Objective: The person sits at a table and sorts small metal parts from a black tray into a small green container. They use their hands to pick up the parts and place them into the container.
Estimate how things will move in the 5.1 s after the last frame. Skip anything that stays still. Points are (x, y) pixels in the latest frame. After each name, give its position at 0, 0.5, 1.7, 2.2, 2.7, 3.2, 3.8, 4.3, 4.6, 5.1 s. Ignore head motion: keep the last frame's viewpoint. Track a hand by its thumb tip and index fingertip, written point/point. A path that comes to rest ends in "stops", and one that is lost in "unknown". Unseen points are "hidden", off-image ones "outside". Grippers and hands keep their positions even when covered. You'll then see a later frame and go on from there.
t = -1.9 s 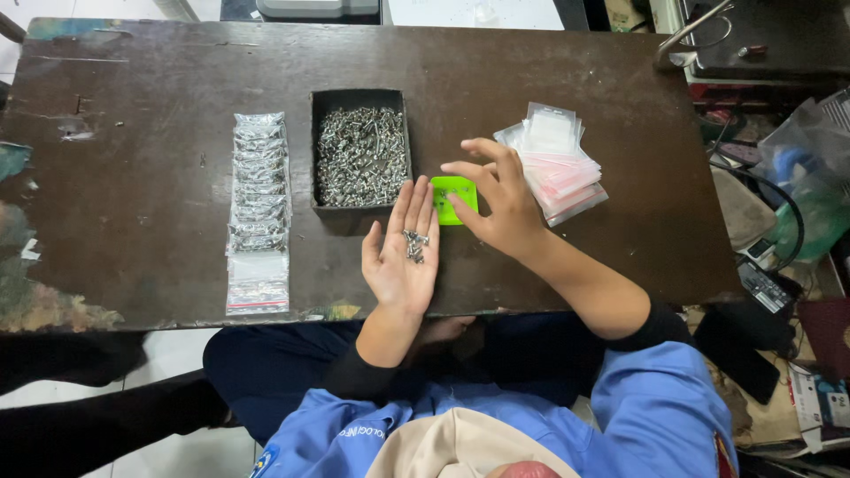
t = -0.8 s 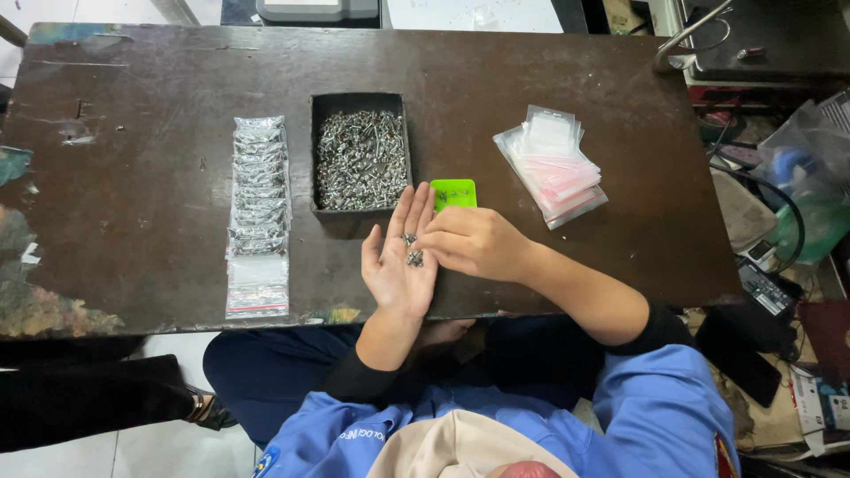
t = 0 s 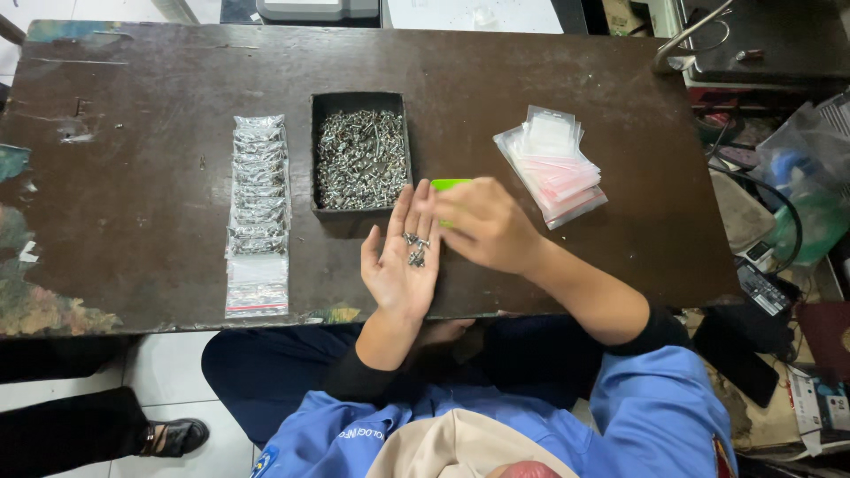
right hand: (435, 227)/(424, 210) (425, 249)/(424, 238) (436, 220)/(428, 197) (426, 257)/(419, 251) (450, 200)/(445, 196) (439, 222)/(428, 211) (426, 272)/(416, 263) (432, 233)/(436, 224) (455, 194)/(457, 194) (422, 261)/(418, 246)

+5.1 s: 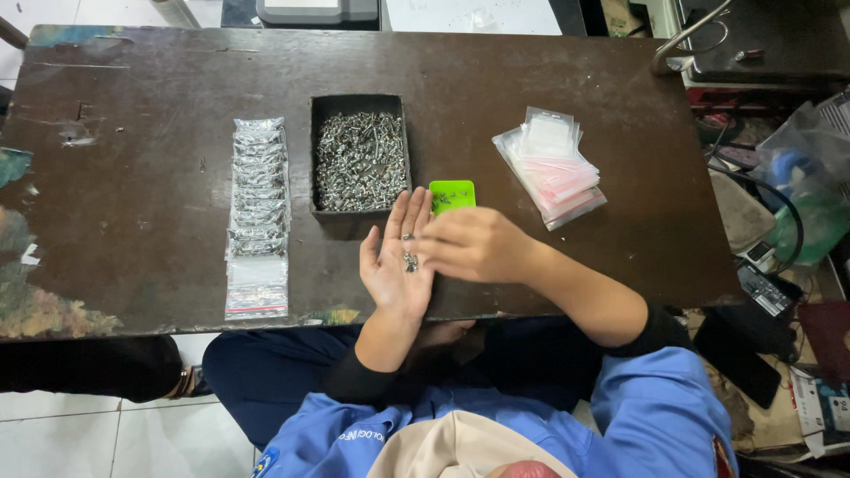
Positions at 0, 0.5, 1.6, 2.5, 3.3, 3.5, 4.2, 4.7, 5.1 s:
right hand: (420, 262)/(416, 248) (422, 267)/(414, 258) (460, 190)/(460, 173) (456, 188)/(457, 173) (406, 247)/(401, 234) (408, 247)/(406, 239) (438, 187)/(427, 179) (432, 192)/(428, 182) (415, 231)/(411, 222)

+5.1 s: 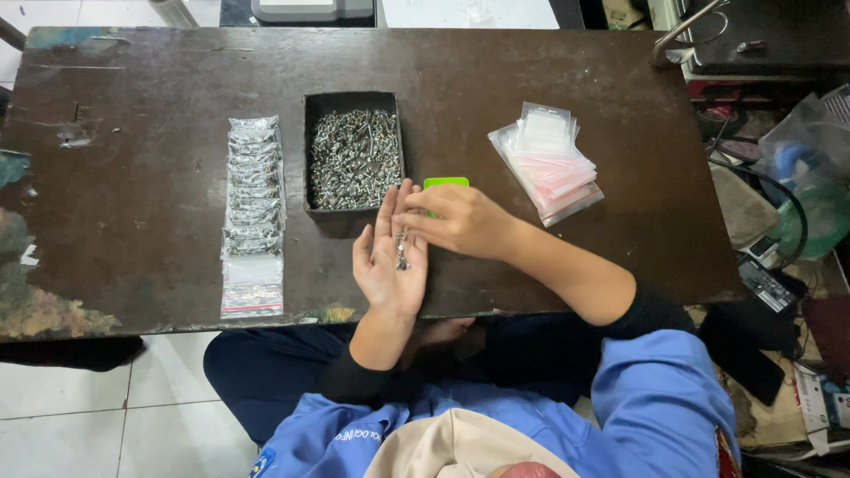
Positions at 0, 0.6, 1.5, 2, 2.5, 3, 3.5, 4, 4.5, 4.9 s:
right hand: (406, 228)/(402, 220) (404, 246)/(398, 237) (441, 195)/(419, 187) (410, 246)/(403, 237) (411, 237)/(405, 228) (431, 183)/(429, 175) (442, 193)/(425, 181) (408, 248)/(403, 237) (416, 208)/(414, 196) (435, 179)/(429, 173)

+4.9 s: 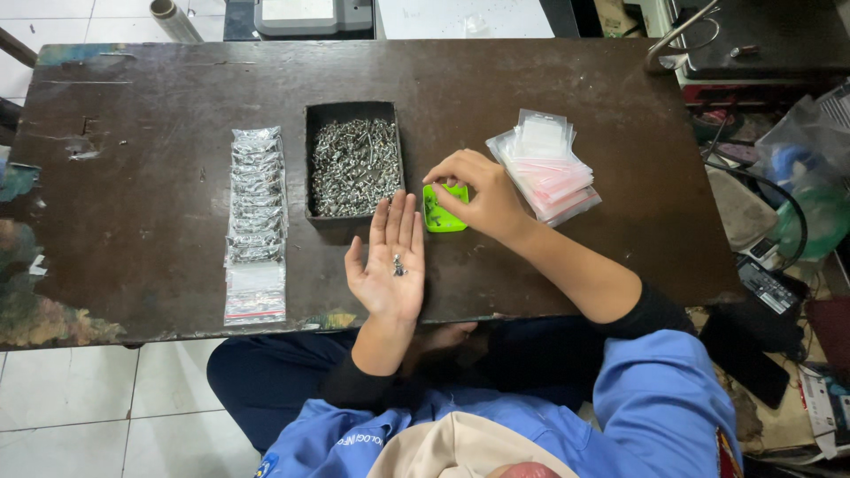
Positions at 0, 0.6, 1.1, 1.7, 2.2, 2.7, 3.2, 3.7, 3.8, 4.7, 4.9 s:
left hand: (356, 240)/(383, 199) (355, 242)/(383, 204) (359, 240)/(388, 204) (367, 236)/(402, 198) (364, 238)/(393, 197) (361, 239)/(390, 196) (357, 240)/(388, 191) (366, 234)/(393, 190) (362, 236)/(391, 189) (369, 235)/(398, 196) (370, 235)/(399, 198)
right hand: (433, 185)/(427, 179) (403, 278)/(398, 265) (403, 263)/(392, 260) (414, 219)/(405, 212) (430, 188)/(422, 185) (430, 183)/(432, 174) (410, 223)/(411, 218) (411, 219)/(416, 212) (420, 208)/(425, 204) (403, 267)/(396, 252) (403, 269)/(396, 262)

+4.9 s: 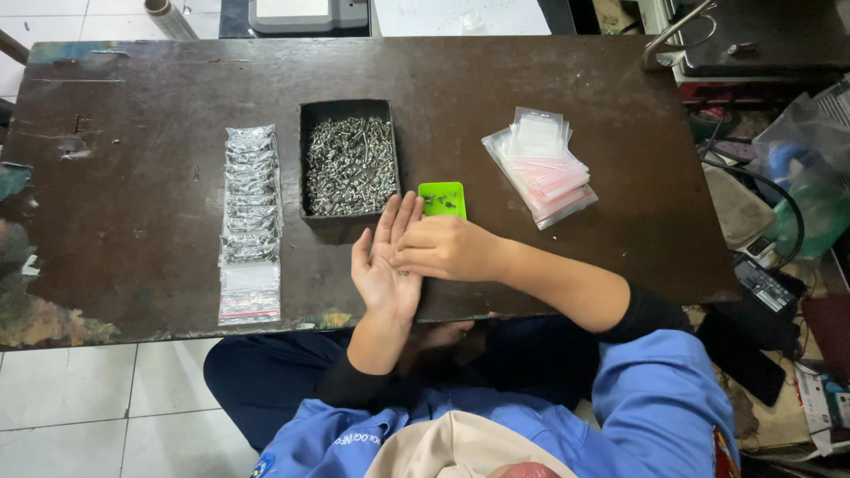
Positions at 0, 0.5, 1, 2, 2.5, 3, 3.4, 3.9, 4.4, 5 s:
left hand: (366, 234)/(395, 197) (366, 233)/(395, 199) (361, 234)/(385, 204) stops
right hand: (398, 269)/(392, 261) (399, 265)/(390, 259) (412, 208)/(407, 199) (404, 263)/(391, 254) (402, 279)/(396, 269) (397, 277)/(399, 264) (404, 233)/(399, 223) (437, 190)/(422, 185) (404, 273)/(394, 265) (405, 240)/(398, 230)

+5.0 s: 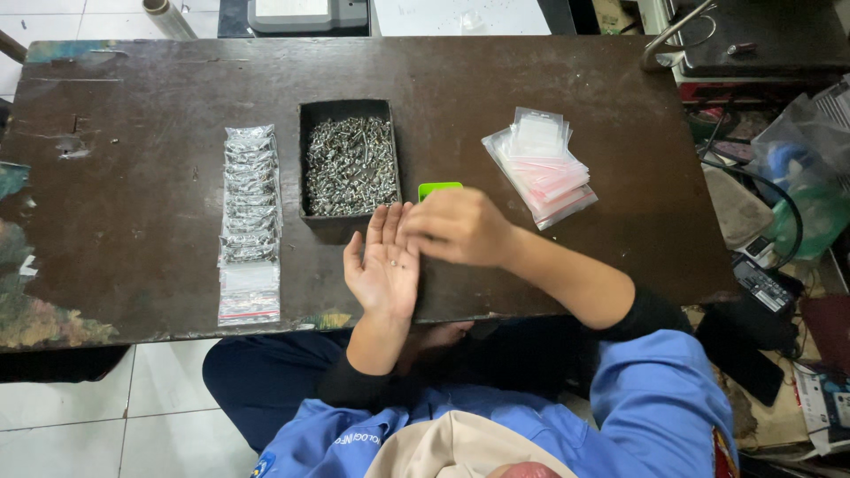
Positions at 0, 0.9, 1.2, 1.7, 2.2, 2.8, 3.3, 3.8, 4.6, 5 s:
left hand: (355, 238)/(381, 209) (356, 236)/(382, 208) (357, 239)/(383, 211) (354, 237)/(381, 210) (344, 241)/(370, 209) (339, 247)/(365, 216) (335, 249)/(357, 224) (353, 233)/(385, 212) (380, 174)/(366, 182) (369, 130)/(364, 163)
right hand: (405, 240)/(397, 230) (407, 249)/(397, 237) (403, 275)/(396, 265) (413, 228)/(409, 215) (456, 183)/(439, 163) (399, 274)/(396, 269) (469, 177)/(468, 178) (466, 157)/(477, 130) (430, 174)/(418, 139) (430, 178)/(417, 143)

